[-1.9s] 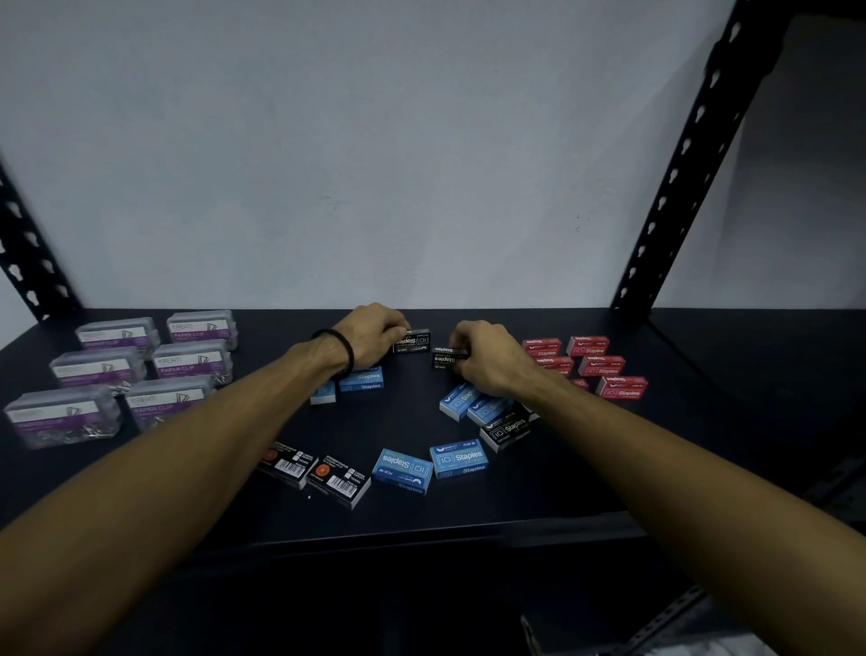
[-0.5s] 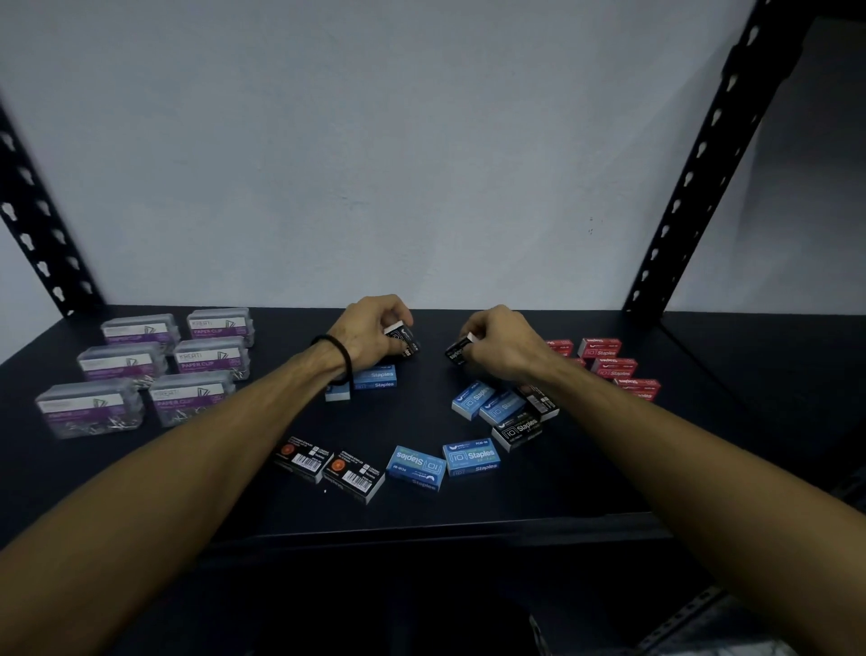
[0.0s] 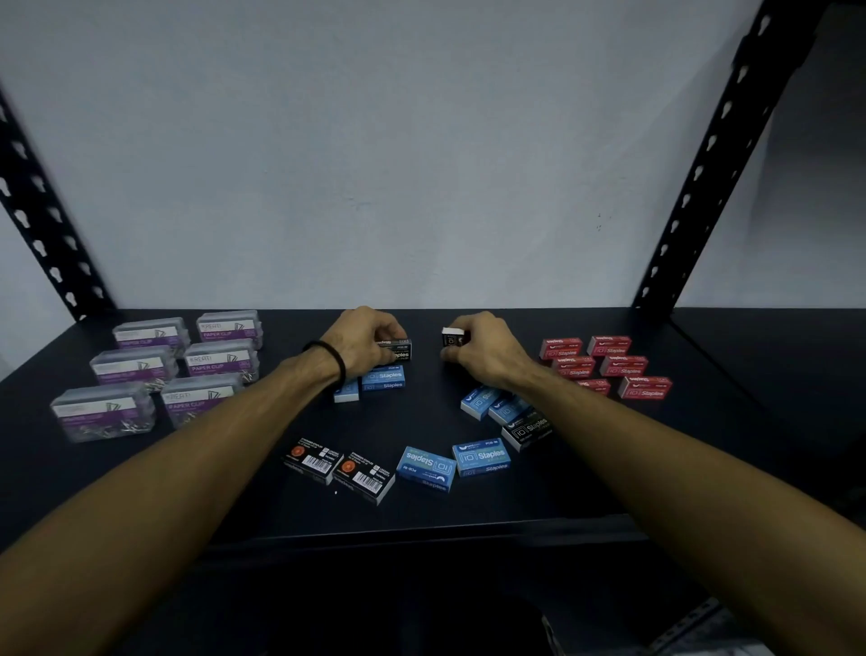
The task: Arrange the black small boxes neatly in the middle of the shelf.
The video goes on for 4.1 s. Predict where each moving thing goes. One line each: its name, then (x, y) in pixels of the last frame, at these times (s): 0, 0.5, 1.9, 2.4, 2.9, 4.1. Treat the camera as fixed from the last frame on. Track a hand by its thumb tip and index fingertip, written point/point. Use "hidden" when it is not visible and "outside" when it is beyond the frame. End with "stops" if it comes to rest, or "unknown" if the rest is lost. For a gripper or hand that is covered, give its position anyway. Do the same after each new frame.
small black staples box: (395, 350) (408, 351) (448, 348) stops
small black staples box: (453, 338) (453, 349) (491, 347) stops
small blue staples box: (479, 400) (479, 400) (479, 400) (479, 400) (481, 395) (415, 377)
small blue staples box: (509, 408) (509, 408) (509, 408) (509, 408) (505, 408) (470, 373)
left hand: (393, 356)/(402, 341) (404, 356)/(415, 342) (440, 354)/(452, 333) (465, 344)/(461, 330) (487, 405)/(474, 390) (410, 384)/(413, 374)
right hand: (442, 350)/(445, 348) (465, 359)/(456, 348) (510, 349)/(497, 345) (515, 362)/(493, 350) (524, 400)/(496, 384) (484, 374)/(483, 372)

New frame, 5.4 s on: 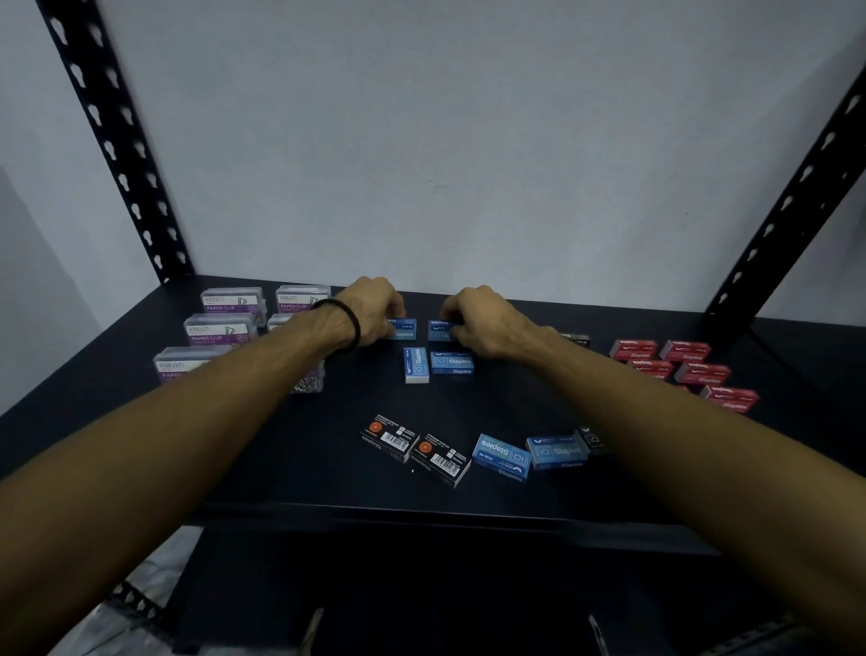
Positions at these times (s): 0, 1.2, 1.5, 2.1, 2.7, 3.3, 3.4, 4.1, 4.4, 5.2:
small blue staples box: (415, 364) (416, 365) (416, 355) (415, 360) (404, 363) (399, 352) (398, 352) (391, 351) stops
left hand: (395, 330)/(399, 316) (437, 357)/(411, 348) (429, 363)/(413, 328) (406, 370)/(421, 343) (394, 362)/(411, 349) (387, 349)/(404, 330) (387, 348)/(404, 329) (434, 323)/(432, 294) (509, 348)/(506, 328) (621, 444)/(593, 412)
right hand: (459, 328)/(450, 327) (467, 350)/(447, 351) (462, 358)/(453, 358) (470, 366)/(468, 359) (473, 369)/(462, 360) (460, 350)/(446, 342) (459, 350)/(445, 341) (505, 336)/(498, 324) (585, 336)/(573, 336) (609, 394)/(618, 391)

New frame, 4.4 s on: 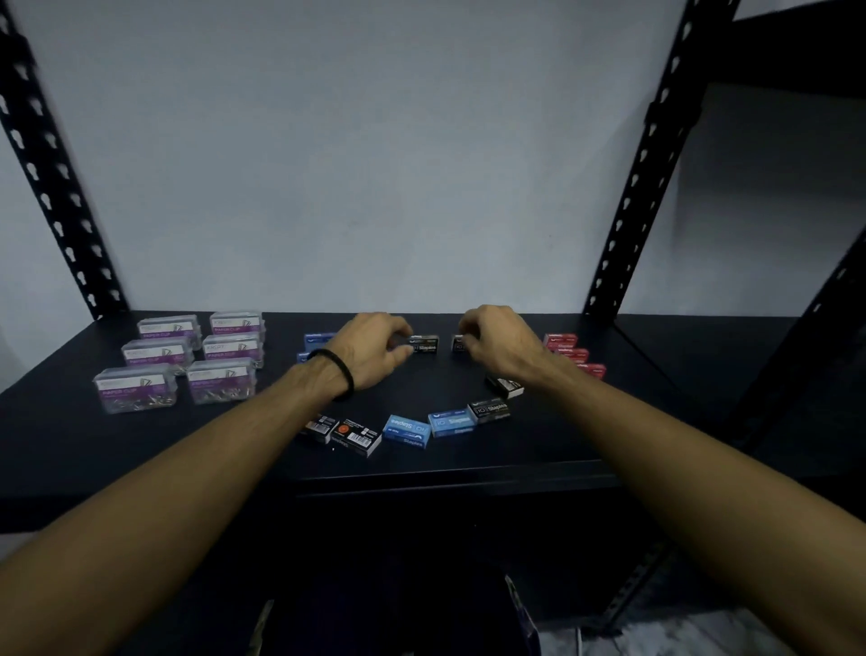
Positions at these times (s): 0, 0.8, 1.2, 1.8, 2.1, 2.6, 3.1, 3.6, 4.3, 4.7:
small black staples box: (489, 410) (495, 410) (484, 404) (454, 389) (440, 386) (435, 384) (429, 379) (426, 376) (432, 361) (432, 359)
small black staples box: (505, 385) (500, 380) (494, 380) (491, 378) (482, 377) (475, 391) (482, 392) (471, 379) (466, 360) (465, 358)
left hand: (411, 345)/(409, 331) (501, 411)/(484, 392) (488, 411)/(477, 397) (450, 397)/(451, 381) (435, 391)/(436, 376) (429, 388)/(431, 372) (424, 383)/(428, 370) (420, 378)/(425, 364) (415, 357)/(426, 351) (417, 356)/(426, 347)
right hand: (469, 331)/(463, 333) (494, 376)/(504, 374) (493, 373)/(498, 374) (489, 372)/(490, 360) (484, 378)/(479, 364) (469, 396)/(465, 382) (493, 388)/(473, 371) (486, 380)/(466, 369) (482, 359)/(468, 351) (481, 357)/(467, 349)

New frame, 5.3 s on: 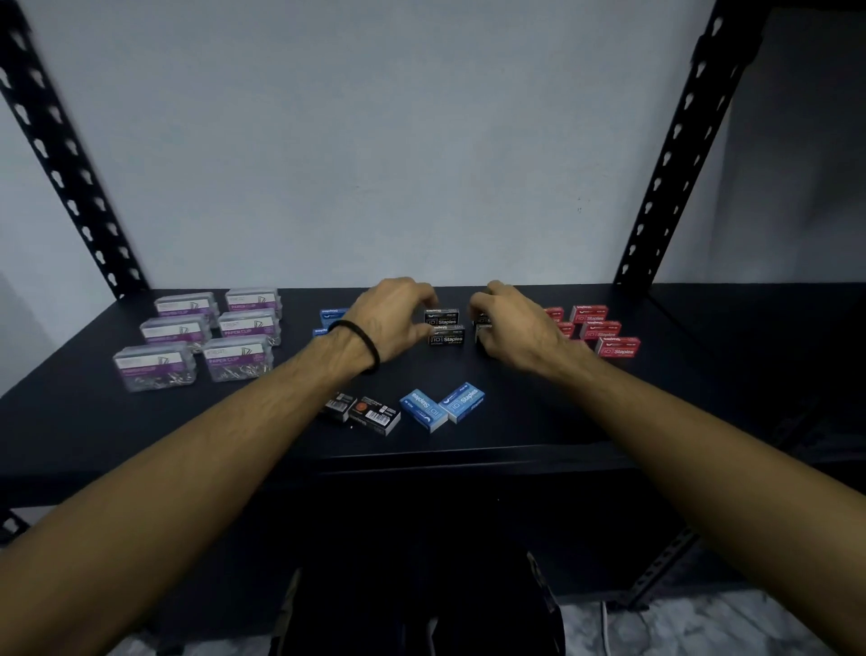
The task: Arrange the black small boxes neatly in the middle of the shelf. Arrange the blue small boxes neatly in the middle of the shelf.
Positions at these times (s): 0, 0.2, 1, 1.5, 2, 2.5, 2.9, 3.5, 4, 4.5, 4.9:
small blue staples box: (424, 410) (424, 410) (426, 409) (424, 390) (425, 391) (422, 389) (419, 387) (352, 354) (335, 359) stops
small blue staples box: (461, 402) (461, 402) (466, 402) (469, 389) (471, 391) (470, 390) (466, 384) (403, 361) (390, 363) (387, 359) (382, 355)
left hand: (435, 327)/(432, 302) (421, 342)/(419, 321) (431, 416)/(424, 398) (425, 406)/(427, 381) (419, 404)/(427, 379) (415, 400)/(425, 377) (411, 397)/(422, 378) (345, 369)/(345, 353) (342, 367)/(339, 342) (337, 362)/(334, 349) (331, 358)/(342, 336)
right hand: (483, 324)/(473, 314) (468, 349)/(460, 344) (477, 401)/(456, 381) (474, 397)/(462, 373) (474, 399)/(463, 382) (483, 398)/(462, 379) (475, 389)/(460, 371) (414, 363)/(398, 347) (400, 365)/(385, 351) (397, 357)/(384, 346) (394, 354)/(380, 342)

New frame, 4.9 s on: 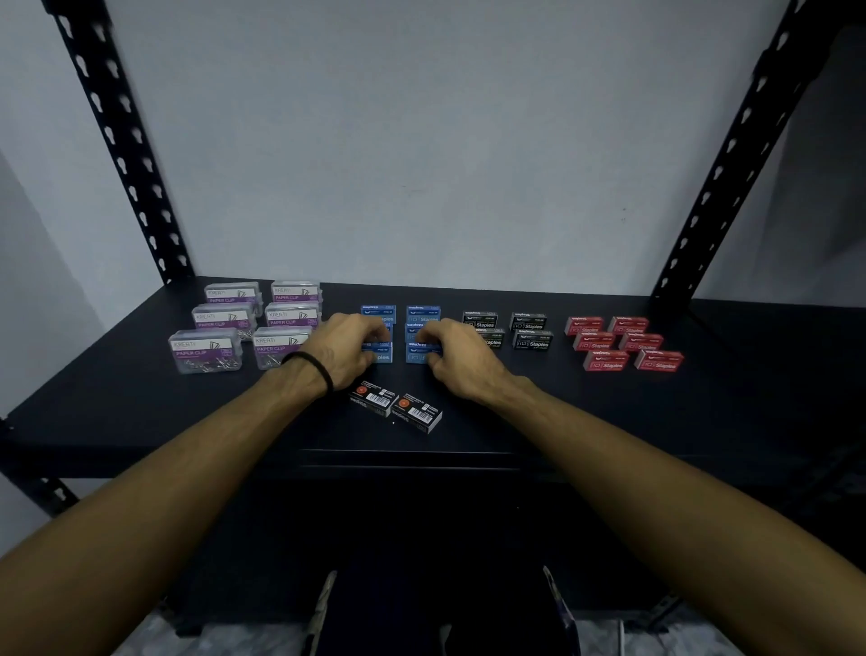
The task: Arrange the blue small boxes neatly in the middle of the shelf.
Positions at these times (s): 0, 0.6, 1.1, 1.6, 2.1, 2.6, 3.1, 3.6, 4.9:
small black staples box: (375, 398) (375, 398) (375, 398) (382, 395) (392, 395) (388, 383) (384, 383) (386, 380) (496, 356)
small black staples box: (417, 413) (417, 413) (417, 413) (415, 402) (420, 396) (425, 384) (427, 385) (433, 384) (536, 358)
left hand: (373, 353)/(384, 332) (380, 353)/(386, 328) (388, 336)/(390, 321) (390, 415)/(399, 384) (389, 397)/(396, 387) (386, 370)/(395, 366) (353, 377)/(389, 365) (381, 383)/(396, 369) (485, 349)/(496, 337)
right hand: (435, 352)/(421, 341) (431, 353)/(419, 332) (439, 349)/(433, 340) (401, 424)/(416, 402) (431, 400)/(422, 395) (439, 376)/(426, 381) (448, 376)/(429, 367) (441, 385)/(434, 381) (557, 359)/(541, 347)

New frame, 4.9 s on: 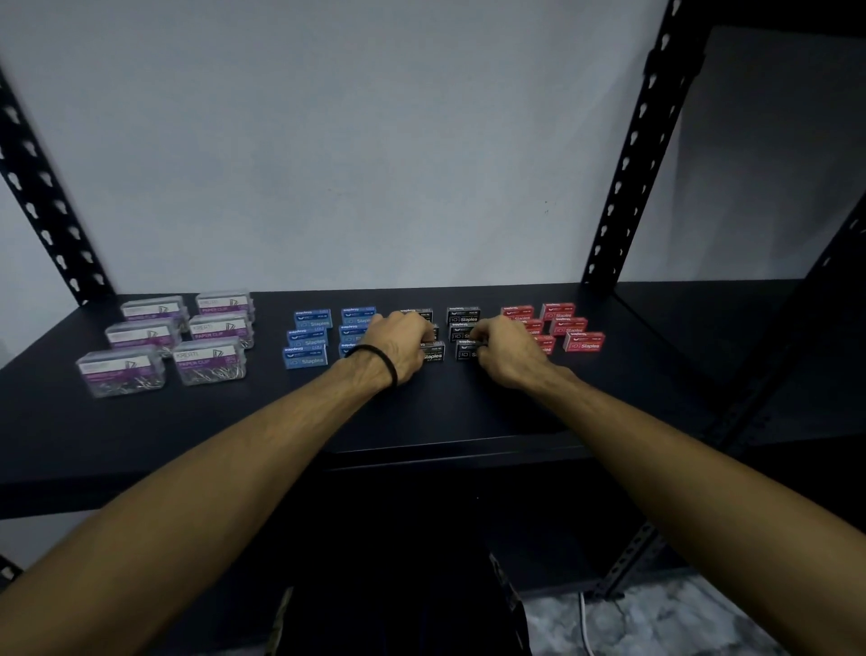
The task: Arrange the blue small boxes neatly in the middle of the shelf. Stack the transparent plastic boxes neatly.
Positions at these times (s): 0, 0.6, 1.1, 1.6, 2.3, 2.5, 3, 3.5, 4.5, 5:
clear plastic paper clip box with purple label: (120, 371) (120, 371) (123, 372) (126, 373) (136, 373) (140, 375) (149, 389) (155, 395) stops
clear plastic paper clip box with purple label: (210, 361) (210, 361) (210, 361) (197, 362) (201, 362) (202, 365) (211, 380) (217, 388) (228, 388) (228, 388)
left hand: (418, 345)/(429, 333) (419, 323)/(419, 304) (211, 307)/(212, 298) (136, 371)/(134, 341) (138, 372)/(141, 344) (141, 376)/(144, 348) (153, 392)/(158, 361) (160, 398)/(167, 366) (134, 324)/(130, 309) (158, 335)/(159, 316)
right hand: (488, 349)/(474, 339) (476, 333)/(476, 317) (304, 308)/(309, 298) (193, 360)/(192, 326) (207, 355)/(197, 337) (210, 357)/(197, 340) (217, 372)/(205, 355) (218, 382)/(210, 362) (173, 325)/(192, 314) (204, 323)/(210, 305)

